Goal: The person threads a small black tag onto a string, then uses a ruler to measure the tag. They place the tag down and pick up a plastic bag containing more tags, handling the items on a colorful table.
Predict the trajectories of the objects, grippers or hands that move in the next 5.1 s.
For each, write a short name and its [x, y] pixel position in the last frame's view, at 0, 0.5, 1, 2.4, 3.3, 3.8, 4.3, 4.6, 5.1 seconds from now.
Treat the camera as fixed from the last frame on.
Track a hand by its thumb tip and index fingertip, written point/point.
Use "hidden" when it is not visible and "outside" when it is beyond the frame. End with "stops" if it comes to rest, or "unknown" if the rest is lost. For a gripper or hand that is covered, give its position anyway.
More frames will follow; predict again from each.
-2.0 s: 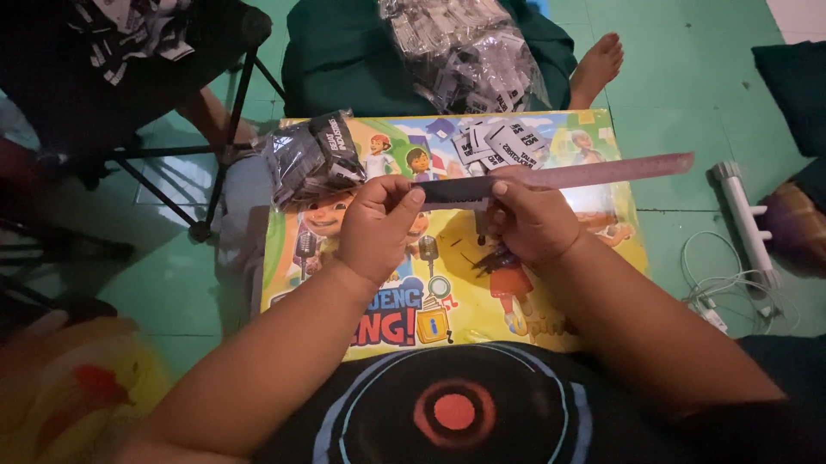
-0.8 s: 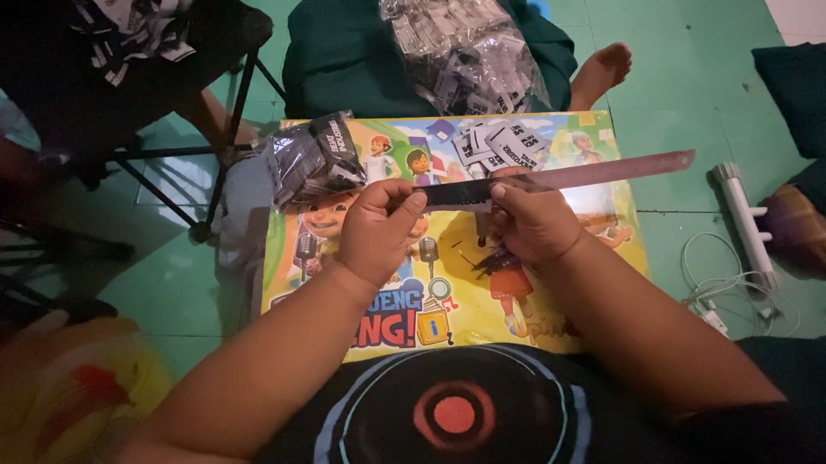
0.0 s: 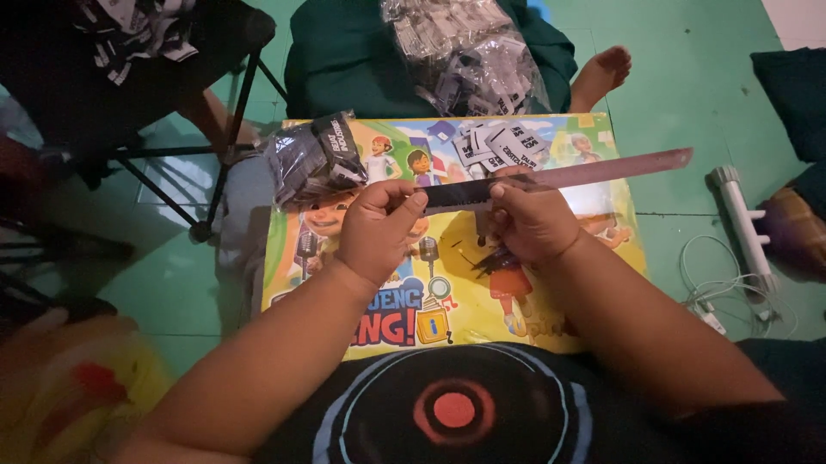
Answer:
metal ruler: [552, 179] [557, 180] [553, 184] [517, 200] [519, 218] [539, 210] stops
small black and white tag: [456, 195] [455, 197] [470, 247] [408, 194] [393, 176] [471, 217] [476, 197] [523, 150] [532, 142]
left hand: [423, 194]/[421, 192] [421, 198]/[419, 194] [450, 228]/[457, 215] [409, 183]/[409, 179] [392, 176]/[391, 175] [444, 236]/[457, 220] [435, 222]/[444, 215] [431, 218]/[440, 212] [362, 163]/[333, 119]
right hand: [488, 190]/[492, 182] [491, 190]/[485, 190] [476, 221]/[466, 216] [457, 217]/[458, 217] [587, 174]/[461, 222] [504, 200]/[491, 165] [485, 192]/[486, 188] [532, 153]/[548, 131] [503, 173]/[516, 129]

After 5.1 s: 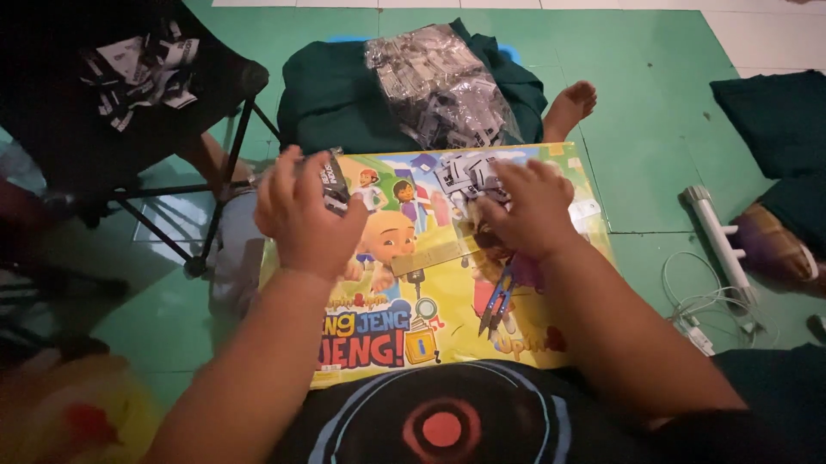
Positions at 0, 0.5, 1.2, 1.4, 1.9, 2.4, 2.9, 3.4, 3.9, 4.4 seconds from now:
small plastic bag of black tags: [320, 187] [314, 181] [403, 215] [411, 221] [423, 245] [427, 259] [427, 250] [430, 243] [433, 251] [431, 255]
left hand: [352, 197]/[324, 159] [336, 199]/[307, 164] [375, 202]/[393, 193] [406, 236]/[400, 206] [406, 242]/[417, 218] [427, 256]/[425, 237] [426, 259]/[413, 233] [427, 274]/[425, 222] [421, 292]/[435, 245] [440, 293]/[420, 254]
right hand: [483, 201]/[493, 162] [462, 224]/[461, 197] [444, 246]/[449, 213] [442, 248]/[449, 203] [456, 257]/[466, 193] [483, 228]/[456, 215] [477, 226]/[475, 217] [472, 229]/[466, 204] [477, 206]/[473, 204] [455, 235]/[454, 231]

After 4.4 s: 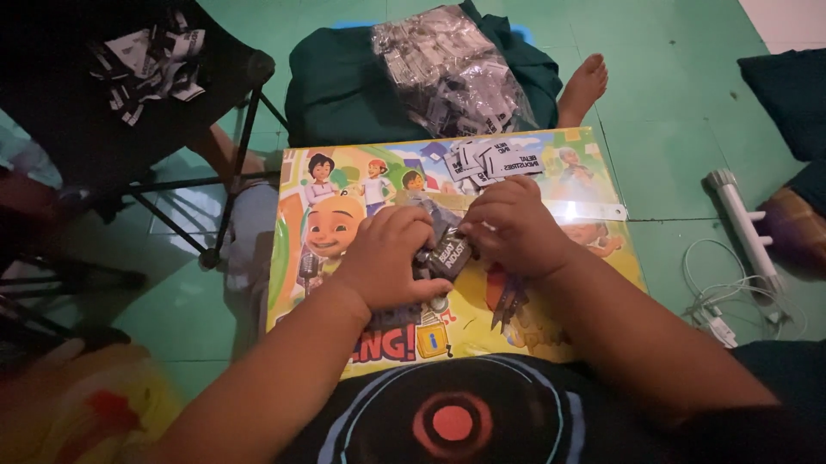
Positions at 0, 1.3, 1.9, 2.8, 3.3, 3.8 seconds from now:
left hand: [449, 284]/[429, 245] [444, 288]/[442, 230] [435, 248]/[407, 222] [418, 256]/[413, 223] [417, 249]/[415, 218] [411, 228]/[410, 219]
right hand: [464, 225]/[464, 221] [462, 219]/[471, 218] [490, 193]/[475, 192] [502, 193]/[490, 186] [485, 204]/[482, 201] [473, 224]/[482, 219]

